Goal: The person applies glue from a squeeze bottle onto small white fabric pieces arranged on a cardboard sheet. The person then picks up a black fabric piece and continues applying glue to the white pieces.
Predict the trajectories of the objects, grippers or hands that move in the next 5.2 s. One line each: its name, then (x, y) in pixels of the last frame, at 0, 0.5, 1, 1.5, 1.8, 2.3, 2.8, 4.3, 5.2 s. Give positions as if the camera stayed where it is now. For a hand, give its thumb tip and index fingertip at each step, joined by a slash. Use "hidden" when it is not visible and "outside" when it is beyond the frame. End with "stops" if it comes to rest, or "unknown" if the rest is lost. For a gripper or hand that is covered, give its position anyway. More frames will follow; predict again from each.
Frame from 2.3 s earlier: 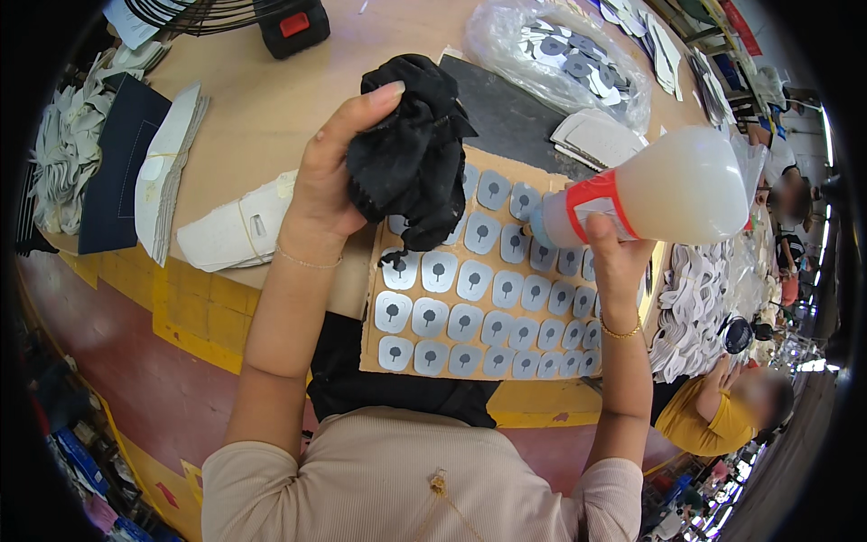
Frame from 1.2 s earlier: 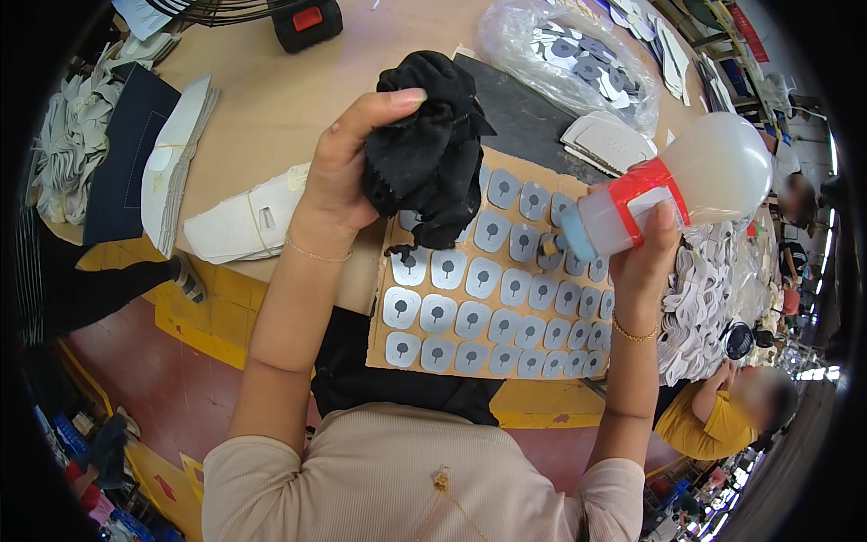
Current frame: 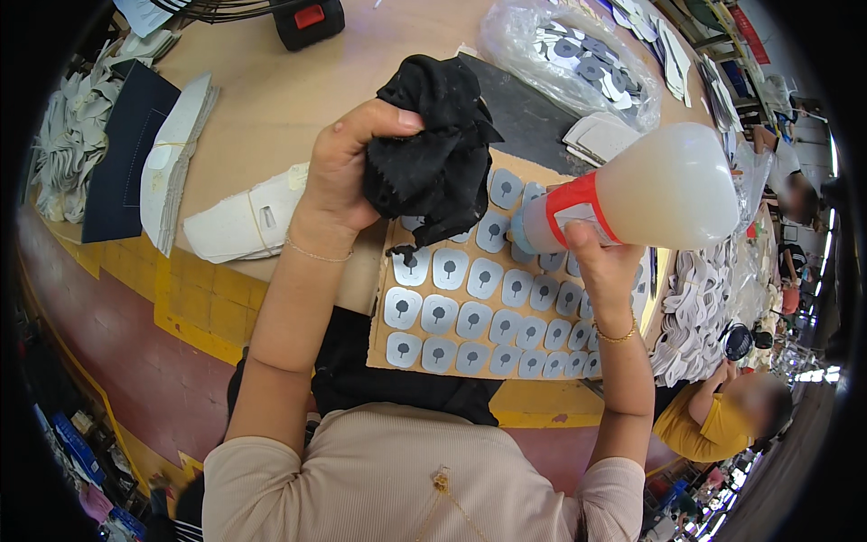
translucent glue squeeze bottle with red tape: (629, 199) (706, 203) (714, 172) (630, 163) (642, 152) (626, 138) (620, 133) (613, 174) (609, 171)
crumpled black cloth: (432, 146) (466, 176) (419, 161) (374, 146) (372, 141) (371, 137) (370, 137) (388, 142) (388, 138)
left hand: (397, 114)/(430, 110) (473, 139)/(494, 133) (420, 117)/(436, 108) (339, 60)/(427, 101) (314, 48)/(420, 87) (298, 44)/(404, 75) (329, 55)/(397, 64) (345, 70)/(390, 66) (346, 67)/(389, 66)
right hand: (558, 226)/(580, 187) (741, 229)/(680, 147) (752, 191)/(700, 127) (567, 178)/(589, 150) (607, 158)/(615, 133) (555, 153)/(584, 126) (551, 151)/(575, 124) (541, 203)/(564, 163) (536, 202)/(566, 162)

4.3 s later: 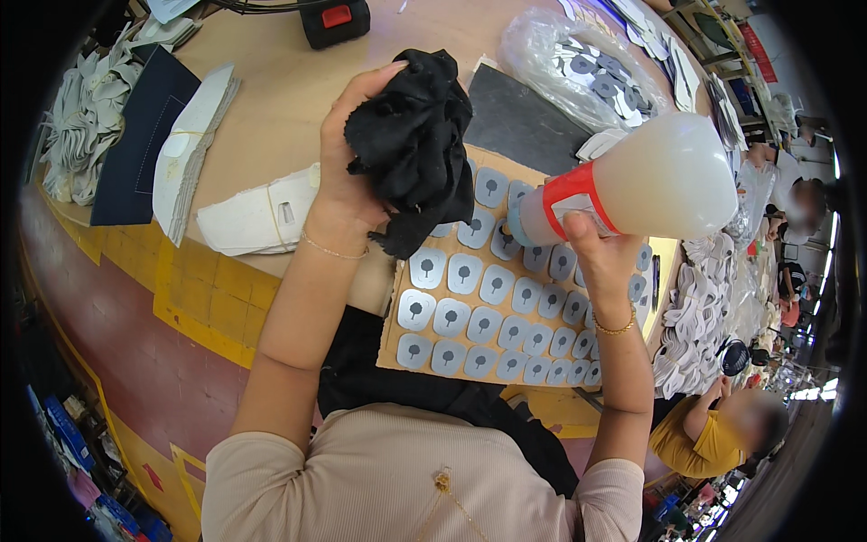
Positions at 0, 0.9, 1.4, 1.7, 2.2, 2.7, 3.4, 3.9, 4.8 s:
translucent glue squeeze bottle with red tape: (625, 190) (621, 187) (636, 211) (742, 209) (699, 186) (619, 254) (636, 187) (639, 172) (660, 240)
crumpled black cloth: (413, 146) (414, 143) (417, 144) (479, 184) (446, 164) (380, 143) (375, 149) (375, 149) (381, 152)
left hand: (376, 73)/(420, 73) (378, 70)/(419, 73) (381, 71)/(426, 76) (463, 102)/(499, 123) (434, 118)/(464, 111) (327, 87)/(413, 68) (369, 64)/(432, 95) (390, 80)/(441, 101) (386, 81)/(437, 106)
right hand: (556, 215)/(578, 177) (550, 213)/(580, 176) (639, 233)/(610, 176) (783, 240)/(734, 166) (746, 203)/(679, 137) (536, 278)/(569, 213) (567, 206)/(592, 162) (587, 188)/(600, 145) (615, 265)/(626, 195)

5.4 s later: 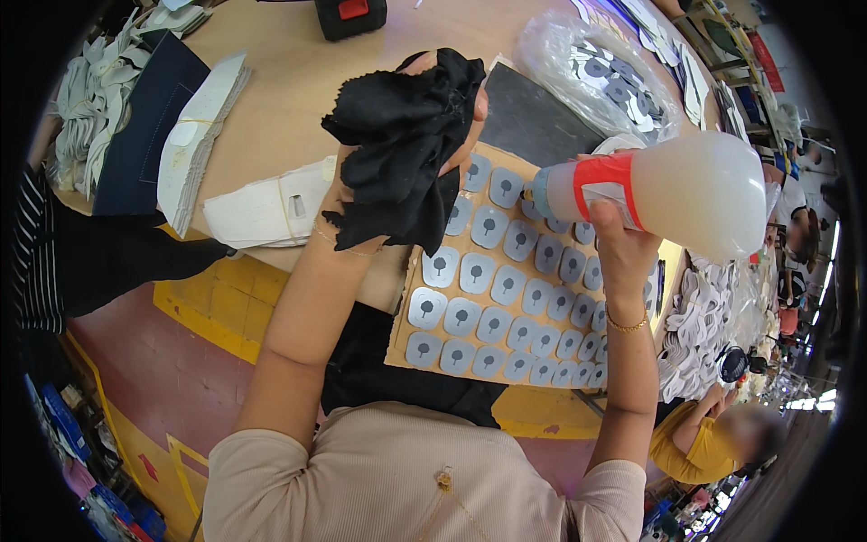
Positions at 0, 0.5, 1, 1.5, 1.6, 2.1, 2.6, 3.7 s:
translucent glue squeeze bottle with red tape: (650, 191) (663, 178) (636, 148) (627, 123) (622, 121) (611, 134) (622, 162) (805, 271)
crumpled black cloth: (404, 146) (403, 146) (405, 147) (407, 145) (407, 145) (407, 147) (405, 146) (422, 148)
left hand: (406, 57)/(473, 100) (403, 56)/(472, 96) (401, 56)/(471, 91) (399, 58)/(468, 88) (402, 58)/(470, 92) (400, 59)/(468, 91) (396, 60)/(463, 82) (399, 81)/(447, 75)
right hand: (584, 195)/(606, 165) (590, 177)/(617, 151) (564, 158)/(588, 136) (549, 139)/(574, 114) (543, 141)/(569, 114) (530, 164)/(558, 128) (536, 192)/(567, 152) (805, 340)/(806, 226)

